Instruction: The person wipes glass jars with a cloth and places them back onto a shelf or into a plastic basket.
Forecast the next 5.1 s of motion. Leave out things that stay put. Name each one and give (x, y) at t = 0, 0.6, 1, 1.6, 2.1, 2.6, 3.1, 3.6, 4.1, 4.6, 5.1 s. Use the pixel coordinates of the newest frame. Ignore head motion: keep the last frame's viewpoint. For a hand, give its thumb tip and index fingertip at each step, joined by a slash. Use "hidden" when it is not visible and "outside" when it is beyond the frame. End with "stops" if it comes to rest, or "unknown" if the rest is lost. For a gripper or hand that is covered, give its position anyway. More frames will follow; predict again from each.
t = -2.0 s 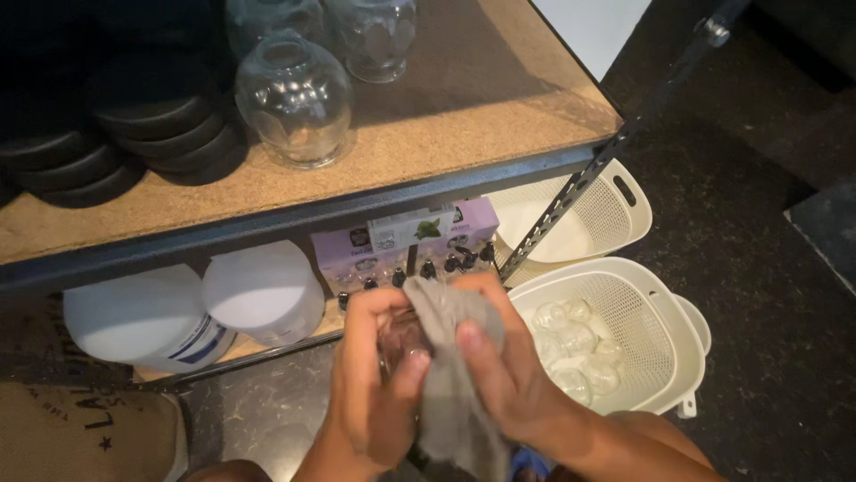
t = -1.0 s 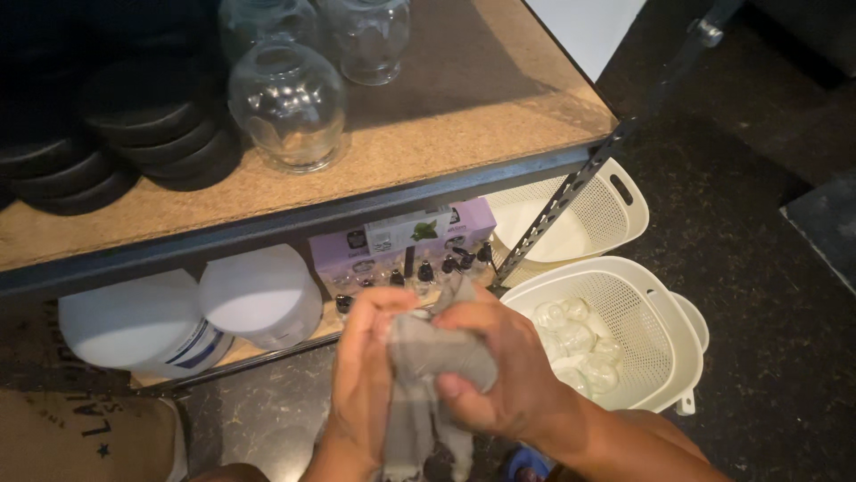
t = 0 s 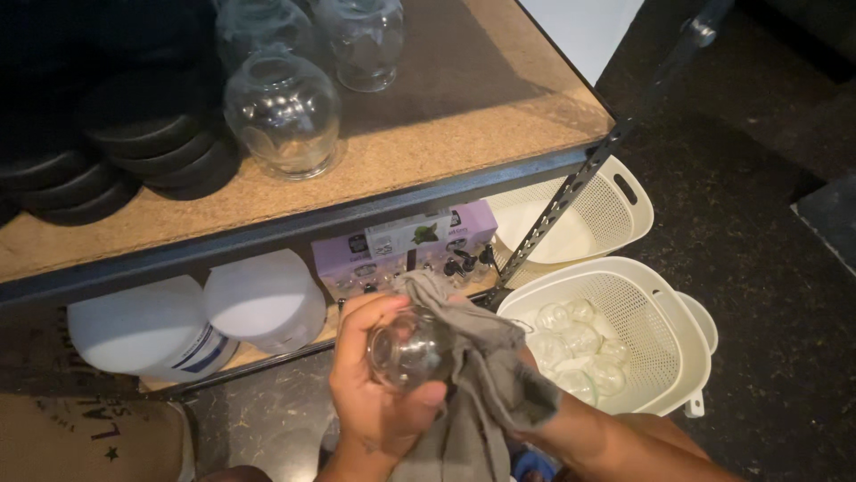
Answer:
gray cloth: (475, 382) (408, 382) (475, 314) (369, 371) (431, 391) (415, 380) (375, 379) (417, 383) (426, 442) (451, 311) (432, 183)
small round glass jar: (408, 348) (385, 334) (373, 327) hidden hidden hidden hidden (377, 383) (406, 342) (444, 201) (379, 86)
left hand: (438, 395)/(406, 304) (348, 327)/(400, 296) (315, 292)/(353, 293) (364, 313)/(388, 321) (372, 373)/(390, 386) (400, 340)/(395, 359) (378, 343)/(387, 355) (335, 369)/(352, 387) (347, 317)/(372, 323) (380, 283)/(390, 230) (373, 279)/(362, 241)
right hand: (444, 340)/(435, 320) (416, 393)/(400, 315) (520, 323)/(542, 265) (400, 429)/(354, 387) (432, 352)/(399, 328) (429, 373)/(445, 324) (381, 442)/(378, 345) (446, 369)/(422, 375) (391, 424)/(399, 288) (409, 243)/(424, 160) (352, 122)/(398, 103)

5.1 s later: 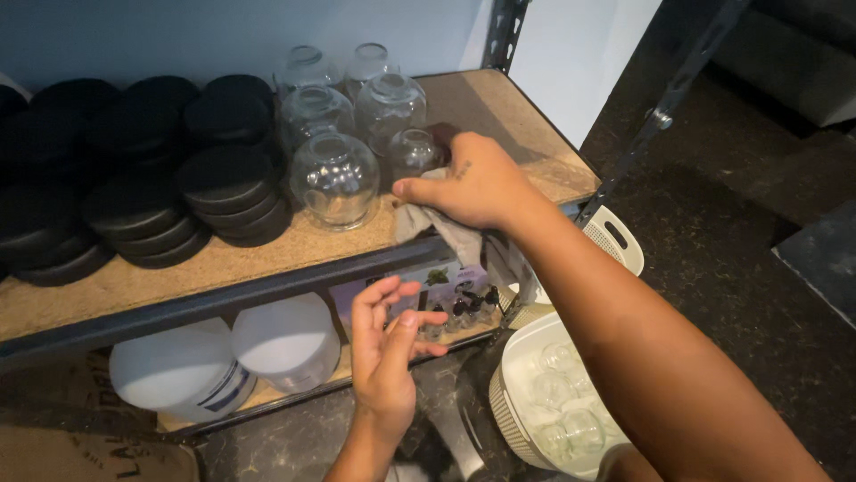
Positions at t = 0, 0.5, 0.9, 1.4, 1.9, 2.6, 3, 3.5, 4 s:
gray cloth: (457, 234) (442, 228) (450, 229) (455, 225) (605, 330) (627, 419) (630, 417) (625, 414) (461, 324)
medium round glass jar: hidden hidden hidden hidden hidden (551, 392) (551, 389) (544, 354) (415, 347)
left hand: (407, 317)/(395, 284) (420, 319)/(401, 287) (422, 324)/(400, 290) (423, 326)/(401, 292) (485, 367)/(482, 356) (587, 472)/(574, 470) (592, 467)/(584, 460) (510, 337)/(536, 337) (426, 369)/(416, 336)
right hand: (395, 187)/(428, 169) (391, 190)/(411, 156) (393, 197)/(448, 193) (396, 201)/(440, 187) (587, 285)/(588, 277) (552, 413)/(562, 372) (556, 413)/(564, 383) (568, 393)/(554, 317) (469, 324)/(465, 289)

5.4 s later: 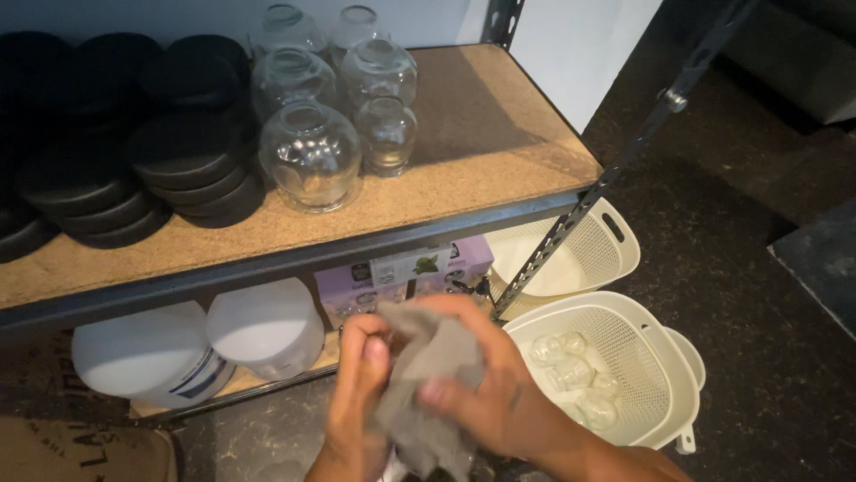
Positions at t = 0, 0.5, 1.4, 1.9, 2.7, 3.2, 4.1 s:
gray cloth: (431, 382) (401, 354) (425, 392) (393, 419) (422, 399) stops
left hand: (377, 343)/(401, 342) (354, 347)/(383, 357) (404, 390)/(382, 398) (351, 332)/(366, 340) (358, 367)/(380, 396) (358, 371)/(375, 370) (359, 358)/(367, 383)
right hand: (422, 386)/(413, 309) (403, 452)/(363, 442) (420, 381)/(410, 362) outside/(366, 413) (393, 432)/(387, 361) (393, 414)/(388, 356) (396, 449)/(385, 363)

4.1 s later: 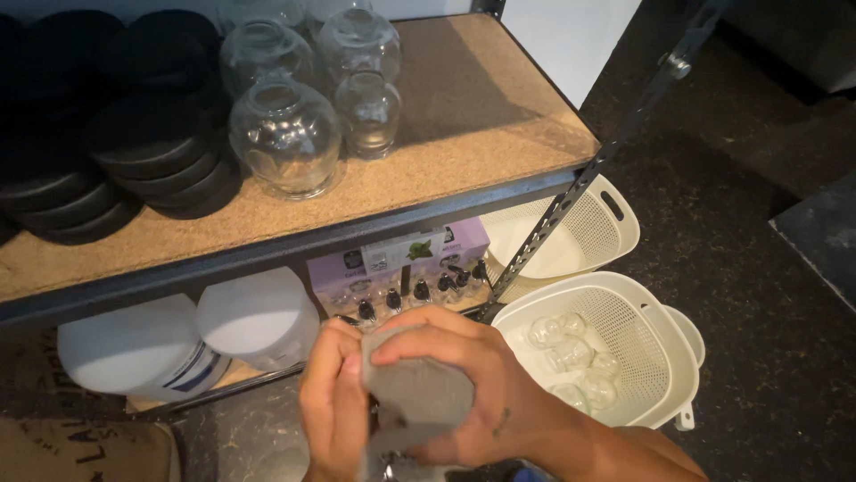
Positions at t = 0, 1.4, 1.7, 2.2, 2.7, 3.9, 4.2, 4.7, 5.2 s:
gray cloth: (415, 395) (404, 409) (415, 388) (425, 389) (422, 375) (410, 363) (408, 396) (447, 407) (425, 351)
medium round glass jar: hidden hidden hidden (365, 369) (392, 338) (353, 328) (363, 343) (384, 366) (373, 350)
left hand: (349, 356)/(360, 381) (351, 342)/(364, 317) (347, 363)/(370, 366) (318, 349)/(346, 353) (352, 348)/(377, 308) (366, 338)/(356, 298) (362, 338)/(373, 312) (407, 443)/(380, 328) (368, 330)/(390, 310)
right hand: (390, 451)/(376, 362) (397, 447)/(371, 382) (387, 392)/(383, 338) (439, 339)/(397, 330) (438, 380)/(405, 292) (400, 388)/(392, 325) (399, 425)/(366, 349) (429, 417)/(404, 389) (448, 399)/(380, 366)

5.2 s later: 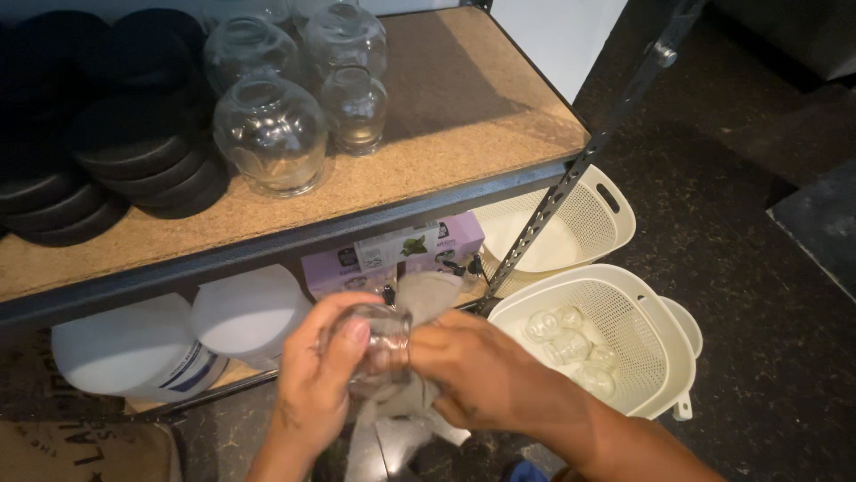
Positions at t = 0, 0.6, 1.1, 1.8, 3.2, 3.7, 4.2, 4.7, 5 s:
gray cloth: (421, 348) (420, 368) (454, 407) (446, 400) (417, 365) (422, 372) (431, 370) (431, 357) (385, 346)
medium round glass jar: (368, 348) (376, 350) (385, 358) (371, 352) (372, 325) (375, 327) (371, 318) (305, 305) (350, 327)
left hand: (362, 328)/(385, 308) (354, 312)/(396, 316) (427, 398)/(390, 318) (424, 398)/(383, 308) (378, 332)/(372, 285) (355, 323)/(390, 296) (395, 344)/(351, 268) (297, 317)/(288, 273) (345, 350)/(348, 284)
right hand: (445, 396)/(376, 364) (462, 383)/(378, 372) (438, 406)/(404, 370) (429, 382)/(409, 360) (405, 370)/(384, 364) (421, 363)/(404, 364) (416, 367)/(403, 334) (432, 411)/(428, 340) (386, 421)/(348, 369)

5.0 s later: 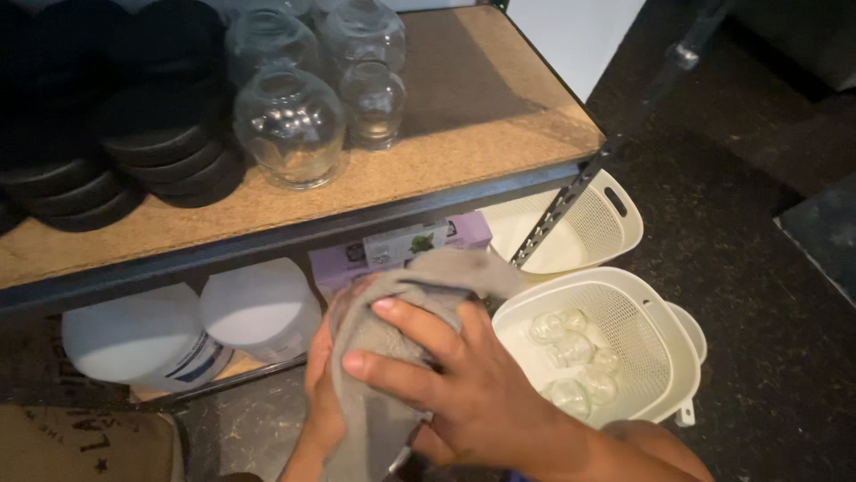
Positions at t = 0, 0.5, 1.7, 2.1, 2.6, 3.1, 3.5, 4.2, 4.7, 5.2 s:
gray cloth: (395, 341) (431, 374) (455, 401) (459, 436) (454, 387) (476, 163) (470, 128) (441, 97) (438, 101) (455, 110)
medium round glass jar: (358, 321) (384, 347) (380, 332) (395, 347) (444, 328) (462, 44) (441, 30) outside outside outside
left hand: (353, 344)/(357, 279) (421, 366)/(373, 303) (354, 338)/(369, 270) (400, 381)/(388, 268) (340, 347)/(377, 264) (403, 329)/(390, 277) (407, 327)/(391, 283) (438, 327)/(422, 289) stops
right hand: (393, 416)/(357, 363) (461, 392)/(431, 293) (430, 357)/(409, 322) (412, 416)/(381, 320) (430, 389)/(432, 273) (430, 81)/(481, 36) (453, 54)/(436, 42) (391, 34)/outside (400, 43)/outside (422, 36)/(445, 11)

